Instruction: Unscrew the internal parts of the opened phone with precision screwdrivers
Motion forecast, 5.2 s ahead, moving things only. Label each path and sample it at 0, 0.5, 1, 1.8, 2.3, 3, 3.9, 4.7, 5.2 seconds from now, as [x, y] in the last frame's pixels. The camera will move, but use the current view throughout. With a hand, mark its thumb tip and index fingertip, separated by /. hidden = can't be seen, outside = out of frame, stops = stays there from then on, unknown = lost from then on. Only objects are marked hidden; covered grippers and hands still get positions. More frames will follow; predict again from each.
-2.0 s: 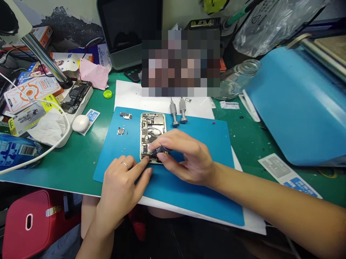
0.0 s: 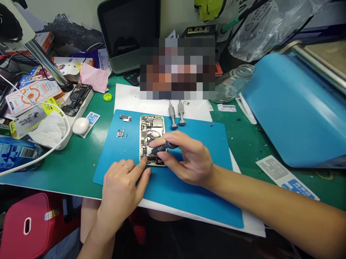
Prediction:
dark gray precision screwdriver: [161, 148] [157, 151] [144, 156] [157, 155] [158, 154] [161, 148] stops
left hand: [147, 169]/[147, 158] [147, 169]/[146, 159] [149, 170]/[147, 163] [135, 162]/[136, 152] [136, 162]/[138, 160] [141, 165]/[142, 163] stops
right hand: [160, 154]/[164, 139] [158, 157]/[161, 145] [150, 163]/[143, 162] [159, 162]/[164, 149] [160, 160]/[165, 145] [158, 156]/[166, 123] [160, 154]/[164, 122] [161, 152]/[166, 123] [160, 153]/[163, 124]

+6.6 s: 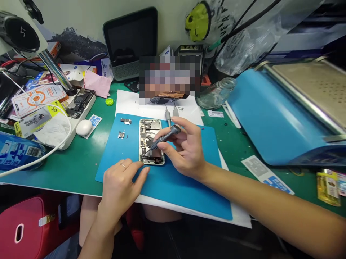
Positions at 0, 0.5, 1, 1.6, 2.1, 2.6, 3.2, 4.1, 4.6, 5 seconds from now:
dark gray precision screwdriver: [162, 140] [155, 138] [152, 137] [152, 141] [150, 142] [148, 141] stops
left hand: [145, 167]/[143, 166] [149, 173]/[145, 160] stops
right hand: [160, 145]/[171, 121] [150, 147]/[160, 126] [147, 148]/[155, 127] [148, 149]/[155, 130] [147, 151]/[151, 133] [145, 151]/[146, 133] stops

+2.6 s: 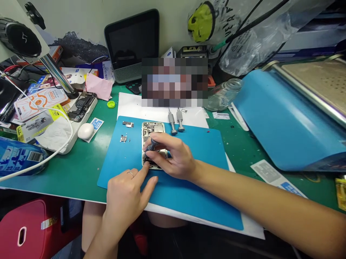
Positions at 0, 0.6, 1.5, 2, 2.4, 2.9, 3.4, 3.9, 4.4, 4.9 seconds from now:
right hand: [149, 156]/[149, 138] [148, 156]/[150, 137] [147, 156]/[149, 137] [148, 156]/[148, 139] [147, 156]/[150, 137] [147, 155]/[150, 136] [146, 158]/[149, 142] [150, 157]/[148, 145] [152, 155]/[149, 144] [154, 154]/[151, 144]

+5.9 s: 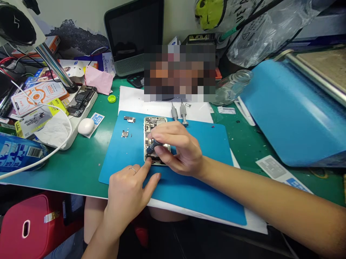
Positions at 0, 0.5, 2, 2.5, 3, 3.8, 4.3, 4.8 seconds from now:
dark gray precision screwdriver: [152, 147] [153, 145] [157, 144] [158, 145] [161, 143] [225, 110] [187, 115] [188, 119]
right hand: [156, 148]/[153, 139] [153, 150]/[150, 141] [155, 151]/[158, 140] [155, 151]/[158, 142] [155, 149]/[161, 135] [215, 111]/[210, 102] [190, 125]/[182, 125] [182, 124]/[176, 118]

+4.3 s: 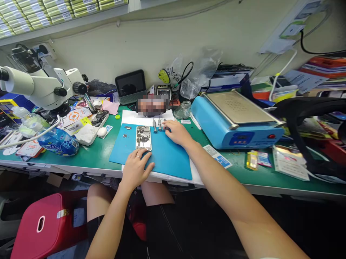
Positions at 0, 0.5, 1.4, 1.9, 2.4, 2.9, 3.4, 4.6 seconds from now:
dark gray precision screwdriver: [164, 124] [164, 127] hidden hidden hidden hidden hidden [177, 120]
silver precision screwdriver: [159, 124] [159, 124] [160, 129] [161, 127] [160, 129] [160, 123] [159, 123] [170, 125]
right hand: [166, 130]/[162, 131] [161, 130]/[158, 126] [156, 132]/[153, 131] [158, 129]/[153, 127] [157, 132]/[153, 131] [161, 131]/[158, 128] [159, 131]/[157, 131] [172, 118]/[174, 118]

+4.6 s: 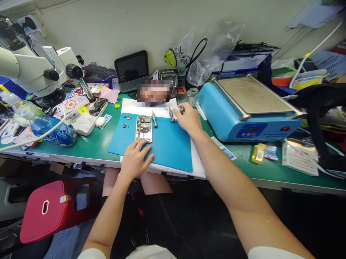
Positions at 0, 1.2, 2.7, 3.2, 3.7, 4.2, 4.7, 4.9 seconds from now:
dark gray precision screwdriver: [180, 109] [163, 120] [172, 109] [172, 109] [170, 110] stops
silver precision screwdriver: [171, 114] [157, 120] stops
right hand: [174, 107]/[176, 107] [159, 122]/[155, 120] [167, 113]/[170, 98] [167, 113]/[172, 98] [165, 114]/[168, 101] stops

